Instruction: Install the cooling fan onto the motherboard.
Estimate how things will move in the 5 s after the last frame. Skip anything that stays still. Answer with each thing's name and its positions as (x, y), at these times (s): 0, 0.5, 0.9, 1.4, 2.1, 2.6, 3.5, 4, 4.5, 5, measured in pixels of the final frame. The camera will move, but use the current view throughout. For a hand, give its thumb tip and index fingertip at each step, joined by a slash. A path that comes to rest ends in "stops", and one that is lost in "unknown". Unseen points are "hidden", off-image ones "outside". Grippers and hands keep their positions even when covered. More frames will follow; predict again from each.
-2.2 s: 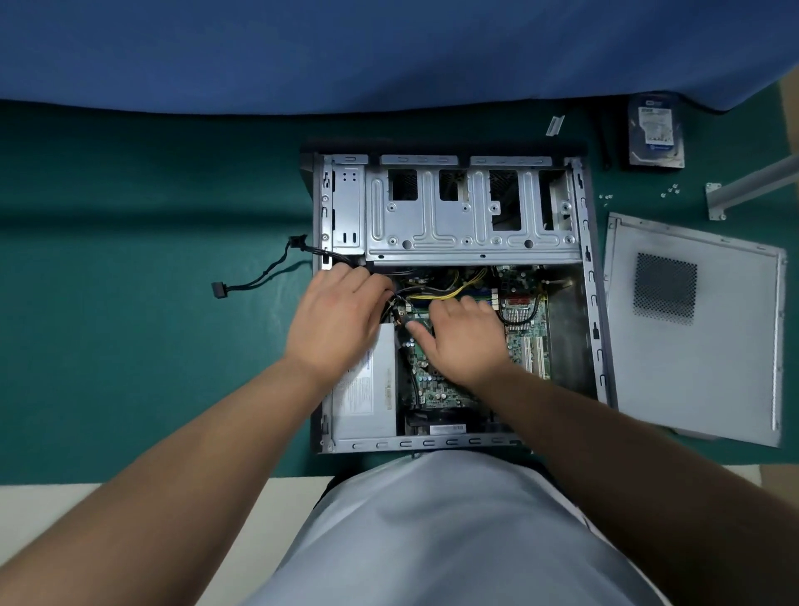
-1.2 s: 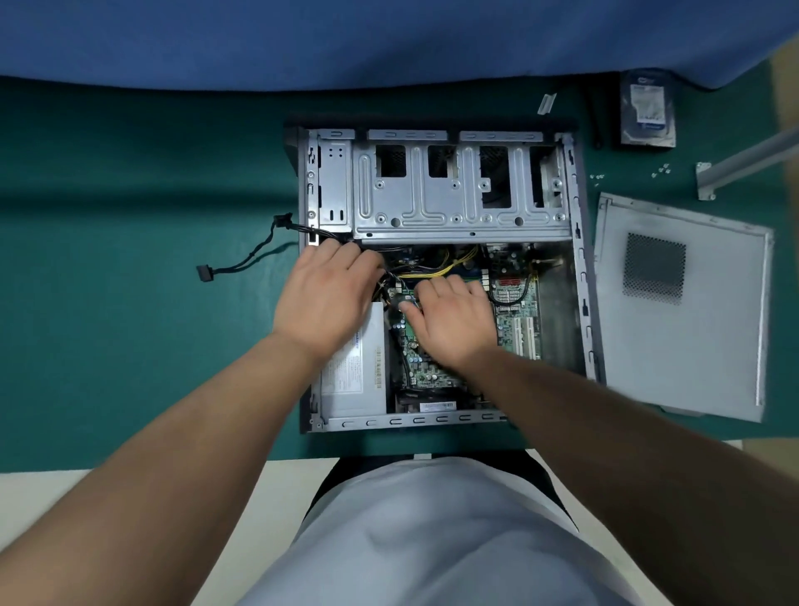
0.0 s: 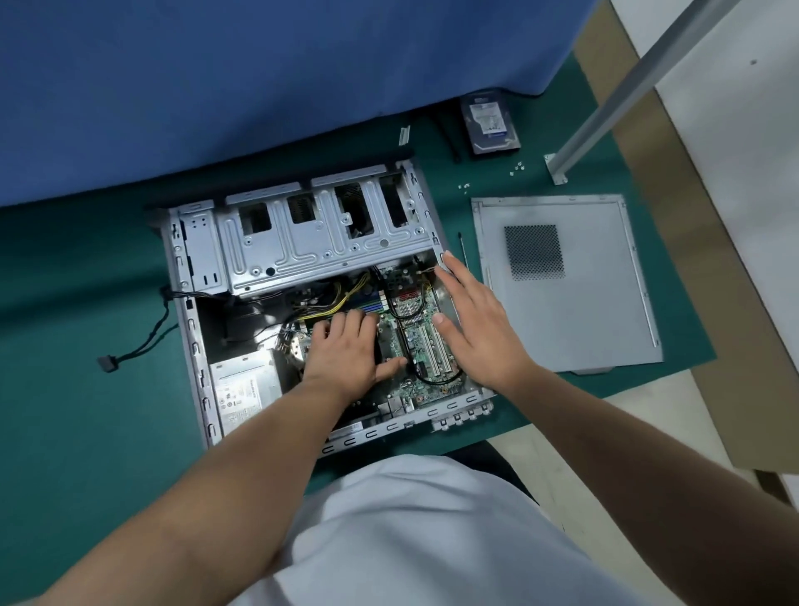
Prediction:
green and yellow screwdriver: (464, 254) (472, 285) (483, 243) (413, 311) (427, 307) (405, 313) (395, 313) (390, 317) (393, 312) (395, 311)
left hand: (404, 356)/(368, 325) (404, 353)/(370, 318) (410, 359)/(378, 313) (357, 336)/(355, 328) (328, 368)/(374, 338) (326, 368)/(375, 339) (336, 371)/(374, 336) (339, 371)/(374, 336) (332, 369)/(374, 337) (329, 370)/(373, 338)
right hand: (437, 312)/(437, 268) (477, 311)/(485, 306) (482, 267)/(485, 261) (439, 292)/(443, 267) (436, 293)/(456, 274) (408, 305)/(427, 282) (381, 287)/(416, 278) (373, 293)/(396, 293) (390, 301)/(392, 288) (415, 299)/(391, 297)

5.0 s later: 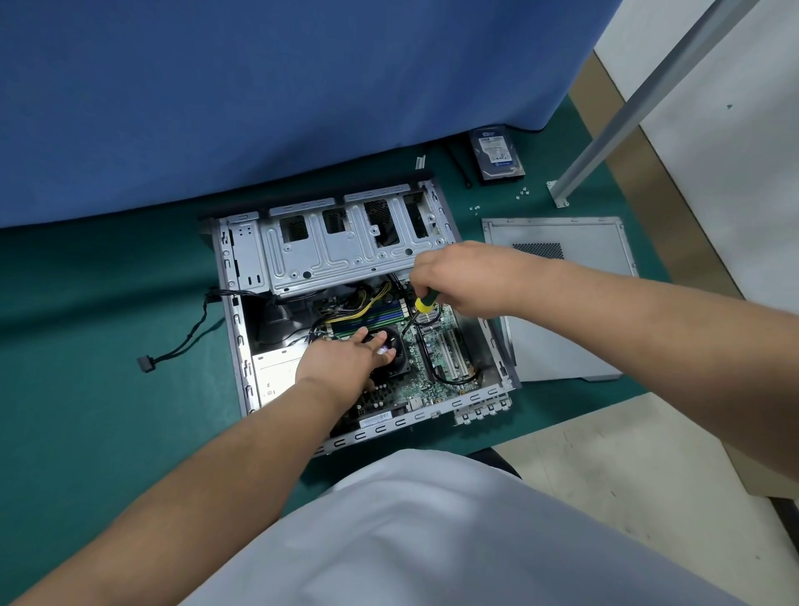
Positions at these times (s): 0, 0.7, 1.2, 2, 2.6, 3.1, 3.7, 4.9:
right hand: (442, 294)/(420, 293) (426, 297)/(406, 287) (408, 299)/(407, 280) (425, 292)/(430, 291) (413, 270)/(428, 275) (412, 280)/(433, 284) (410, 274)/(439, 280) (431, 278)/(450, 262)

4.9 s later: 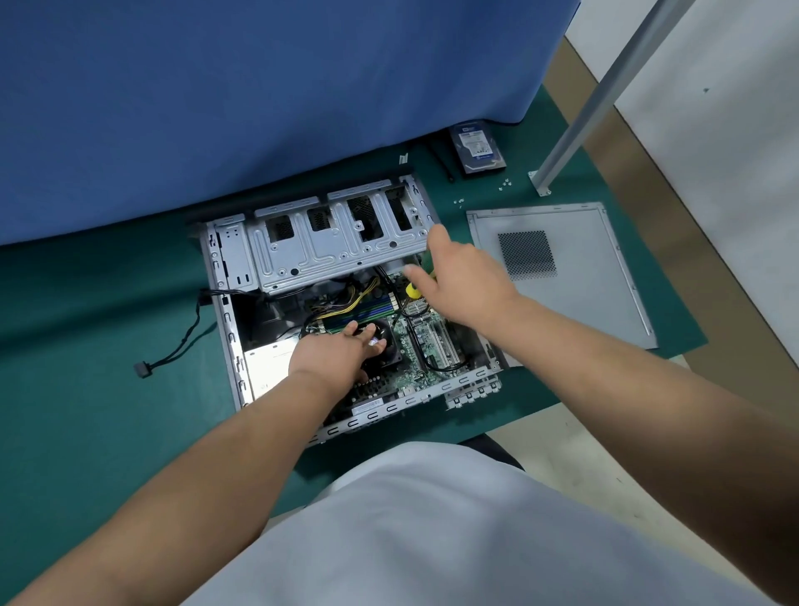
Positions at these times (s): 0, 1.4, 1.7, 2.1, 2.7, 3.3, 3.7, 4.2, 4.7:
green and yellow screwdriver: (413, 291) (407, 291) (408, 291) (408, 291) (410, 289) (431, 312) (432, 316) (426, 320) (419, 328)
right hand: (412, 266)/(431, 250) (407, 278)/(399, 266) (394, 260)/(417, 250) (401, 256)/(419, 256) (416, 281)/(409, 233) (438, 302)/(440, 264) (440, 305)/(443, 268) (430, 312)/(427, 281) (418, 318)/(420, 304)

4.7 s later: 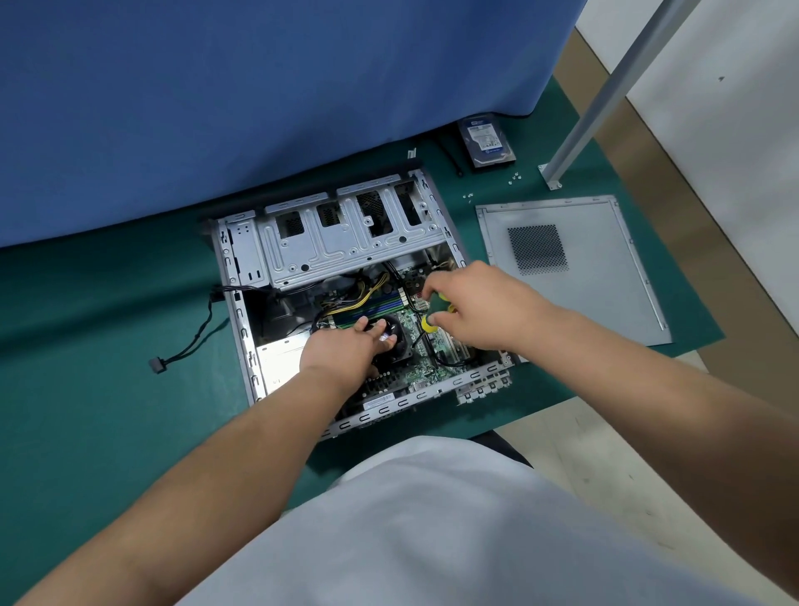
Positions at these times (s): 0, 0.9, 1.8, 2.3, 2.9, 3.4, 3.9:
right hand: (428, 312)/(431, 298) (436, 314)/(406, 296) (445, 310)/(412, 295) (415, 310)/(433, 291) (416, 288)/(453, 290) (415, 293)/(455, 305) (419, 299)/(446, 302)

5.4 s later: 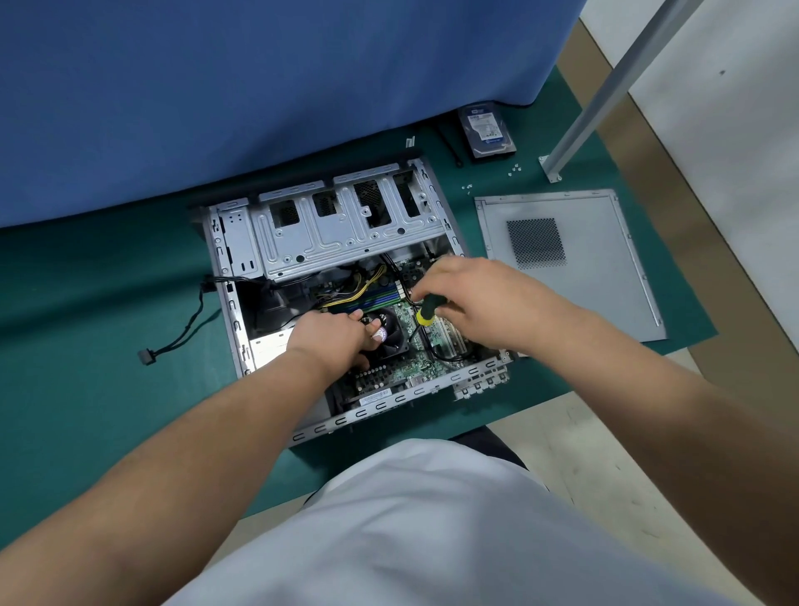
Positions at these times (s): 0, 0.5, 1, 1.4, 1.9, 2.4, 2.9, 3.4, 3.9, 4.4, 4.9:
green and yellow screwdriver: (424, 316) (427, 316) (423, 314) (434, 318) (429, 318) (431, 314) (424, 289) (364, 295) (352, 300) (346, 305) (342, 303)
left hand: (371, 352)/(388, 321) (370, 352)/(387, 321) (371, 352)/(389, 323) (369, 350)/(388, 323) (368, 351)/(388, 323) (373, 358)/(388, 331) (453, 387)/(411, 346) (451, 365)/(396, 332) (453, 373)/(400, 333) (454, 375)/(400, 333) (457, 373)/(405, 327)
right hand: (436, 312)/(409, 292) (437, 310)/(423, 285) (413, 302)/(425, 279) (429, 276)/(463, 289) (424, 287)/(452, 289) (434, 307)/(436, 275) (425, 276)/(431, 252) (362, 281)/(366, 254) (348, 287)/(351, 263) (338, 299)/(339, 273) (333, 298)/(331, 270)

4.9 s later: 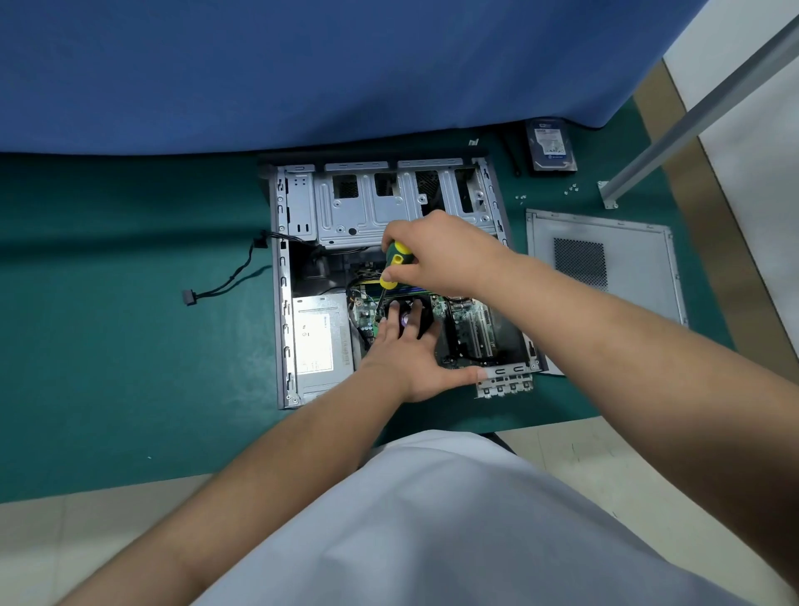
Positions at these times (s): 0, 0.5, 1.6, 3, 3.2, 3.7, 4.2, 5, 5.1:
left hand: (486, 370)/(439, 318) (481, 370)/(441, 321) (472, 357)/(440, 321) (466, 357)/(439, 321) stops
right hand: (382, 272)/(385, 246) (382, 263)/(390, 250) (397, 270)/(377, 263) (363, 245)/(402, 253) (368, 267)/(382, 255) (347, 245)/(382, 251) (384, 257)/(382, 255) (356, 246)/(406, 261) (359, 265)/(385, 256)

